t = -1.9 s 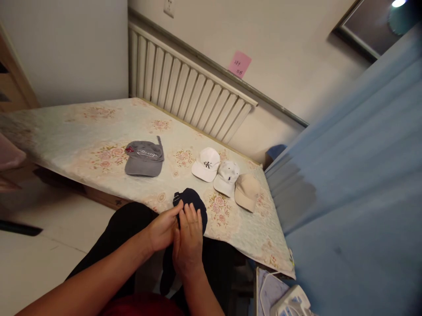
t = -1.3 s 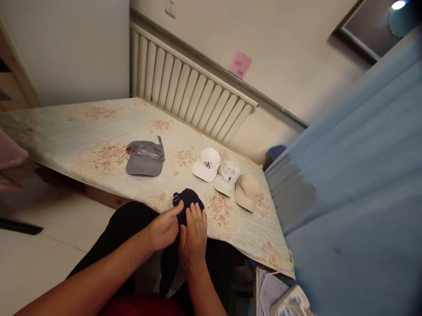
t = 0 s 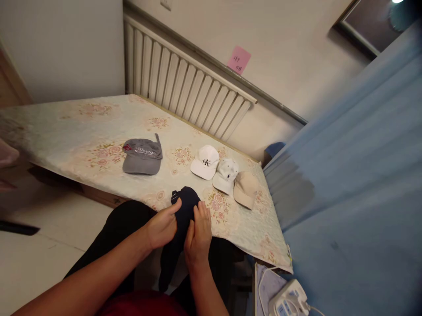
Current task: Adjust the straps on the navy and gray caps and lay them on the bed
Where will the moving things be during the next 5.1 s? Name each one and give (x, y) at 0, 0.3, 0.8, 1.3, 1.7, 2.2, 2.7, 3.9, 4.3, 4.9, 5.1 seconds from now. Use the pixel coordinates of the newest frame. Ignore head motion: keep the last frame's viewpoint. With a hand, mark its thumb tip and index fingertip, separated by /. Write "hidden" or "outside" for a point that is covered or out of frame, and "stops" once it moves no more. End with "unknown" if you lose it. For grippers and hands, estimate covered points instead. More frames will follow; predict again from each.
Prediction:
navy baseball cap: (183, 218) (186, 211) (184, 219) (184, 208) (187, 205) (184, 207) (184, 207) (186, 207) (184, 209) (186, 209) (190, 204)
left hand: (184, 200)/(196, 200) (184, 200)/(194, 202) (184, 199)/(195, 198) (182, 199)/(193, 194) (185, 201)/(195, 199) (184, 201)/(191, 196) (182, 206)/(190, 199) (182, 202)/(188, 193) (165, 186)/(184, 186) (170, 188)/(182, 189) (174, 181)/(187, 182)
right hand: (192, 223)/(193, 207) (184, 226)/(182, 209) (197, 223)/(199, 207) (193, 225)/(195, 209) (187, 226)/(190, 208) (193, 221)/(195, 205) (185, 228)/(187, 209) (182, 228)/(179, 219) (186, 233)/(181, 228) (190, 239)/(188, 231) (198, 236)/(195, 229)

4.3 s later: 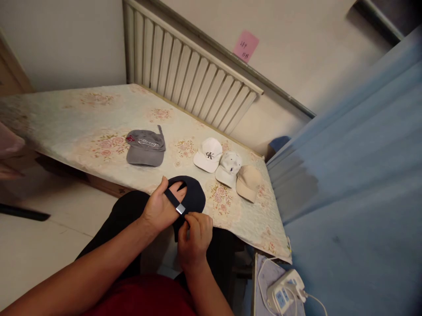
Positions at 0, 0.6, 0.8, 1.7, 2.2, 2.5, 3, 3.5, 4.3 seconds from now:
navy baseball cap: (189, 199) (190, 199) (194, 195) (195, 171) (193, 177) (195, 179) (197, 188) (197, 189) (192, 188)
left hand: (169, 177)/(188, 177) (174, 178)/(186, 179) (178, 171)/(191, 173) (194, 175)/(203, 178) (192, 194)/(195, 191) (191, 198)/(196, 191) (191, 189)/(191, 197) (196, 196)/(192, 194) (189, 200)/(192, 195)
right hand: (190, 222)/(185, 217) (194, 228)/(192, 220) (202, 226)/(199, 218) (215, 212)/(211, 205) (188, 198)/(191, 183) (185, 201)/(191, 186) (171, 213)/(178, 197) (174, 220)/(177, 204) (183, 214)/(185, 199)

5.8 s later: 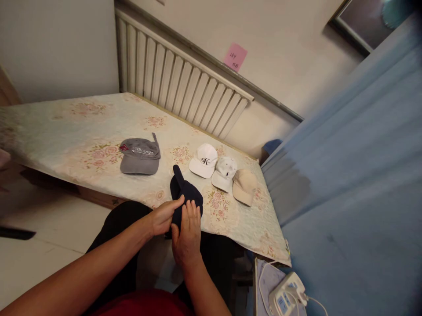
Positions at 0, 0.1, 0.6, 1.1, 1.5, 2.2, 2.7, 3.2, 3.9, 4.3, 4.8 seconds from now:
navy baseball cap: (185, 195) (184, 196) (183, 196) (182, 196) (182, 194) (177, 198) stops
left hand: (186, 196)/(192, 203) (186, 196)/(193, 203) (186, 199)/(193, 202) (183, 199)/(191, 202) (180, 199)/(186, 202) (174, 192)/(186, 201) (173, 197)/(185, 199) (171, 197)/(183, 202) (171, 195)/(182, 199) (171, 196)/(182, 199) (172, 198)/(185, 204)
right hand: (175, 223)/(183, 206) (174, 224)/(185, 205) (176, 222)/(191, 202) (178, 221)/(192, 203) (165, 221)/(178, 201) (155, 231)/(168, 208) (177, 219)/(187, 202) (156, 227)/(169, 206) (157, 231)/(169, 210) stops

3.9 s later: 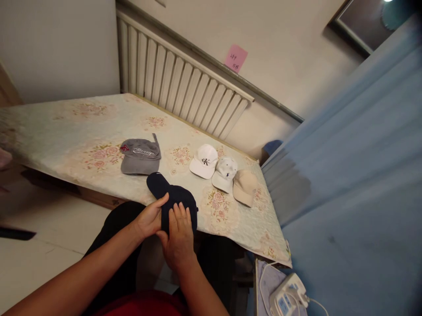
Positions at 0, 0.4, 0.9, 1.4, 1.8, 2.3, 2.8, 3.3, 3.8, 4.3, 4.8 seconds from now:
navy baseball cap: (175, 199) (175, 200) (176, 200) (173, 203) (175, 201) (174, 202) (175, 204) (182, 202) (188, 203) (182, 199) (200, 194)
left hand: (171, 196)/(183, 200) (172, 197)/(182, 200) (173, 198)/(186, 205) (172, 198)/(184, 198) (175, 201)/(187, 204) (173, 201)/(183, 200) (174, 198)/(186, 198) (178, 192)/(192, 191) (184, 194)/(199, 191) (188, 196)/(201, 195) (159, 182)/(178, 177)
right hand: (157, 231)/(169, 211) (158, 232)/(170, 211) (157, 231)/(170, 210) (177, 219)/(188, 202) (158, 227)/(171, 205) (169, 223)/(181, 205) (178, 223)/(187, 207) (169, 237)/(165, 235) (188, 218)/(185, 205) (204, 213)/(194, 204) (225, 211)/(222, 207)

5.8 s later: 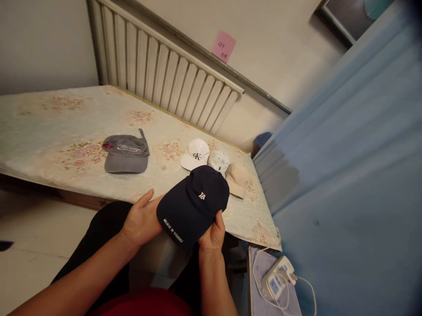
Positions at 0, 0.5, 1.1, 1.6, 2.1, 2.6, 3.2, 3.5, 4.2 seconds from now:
navy baseball cap: (195, 204) (184, 220) (180, 222) (186, 224) (210, 214) (229, 193) stops
left hand: (158, 191)/(178, 189) (169, 194)/(185, 193) (171, 200)/(181, 198) (177, 204)/(184, 204) (204, 195)/(208, 194) (227, 180)/(227, 175) (222, 182)/(222, 183) (221, 191)/(223, 188) unknown
right hand: (219, 207)/(210, 200) (213, 209)/(202, 204) (207, 217)/(206, 208) (214, 219)/(212, 210) (236, 212)/(235, 199) (246, 194)/(249, 185) (243, 193)/(243, 187) (242, 195)/(242, 190) (243, 202)/(243, 200)

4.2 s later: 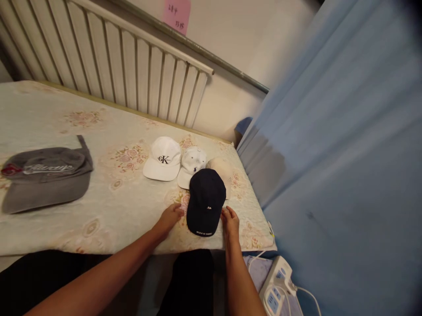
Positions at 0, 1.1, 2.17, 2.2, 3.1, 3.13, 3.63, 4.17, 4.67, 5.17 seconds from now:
gray baseball cap: (47, 177) (47, 177) (66, 179) (69, 180) (129, 219) (129, 221) (128, 248) (123, 265) (105, 283) (111, 286)
right hand: (225, 209)/(226, 205) (162, 230)/(157, 227) (161, 228)/(157, 228) (161, 228)/(157, 227) (138, 236)/(134, 234) (135, 239)/(133, 233) (125, 268)/(128, 246) (130, 271)/(130, 258) (135, 260)/(139, 256) (110, 279)/(106, 288)

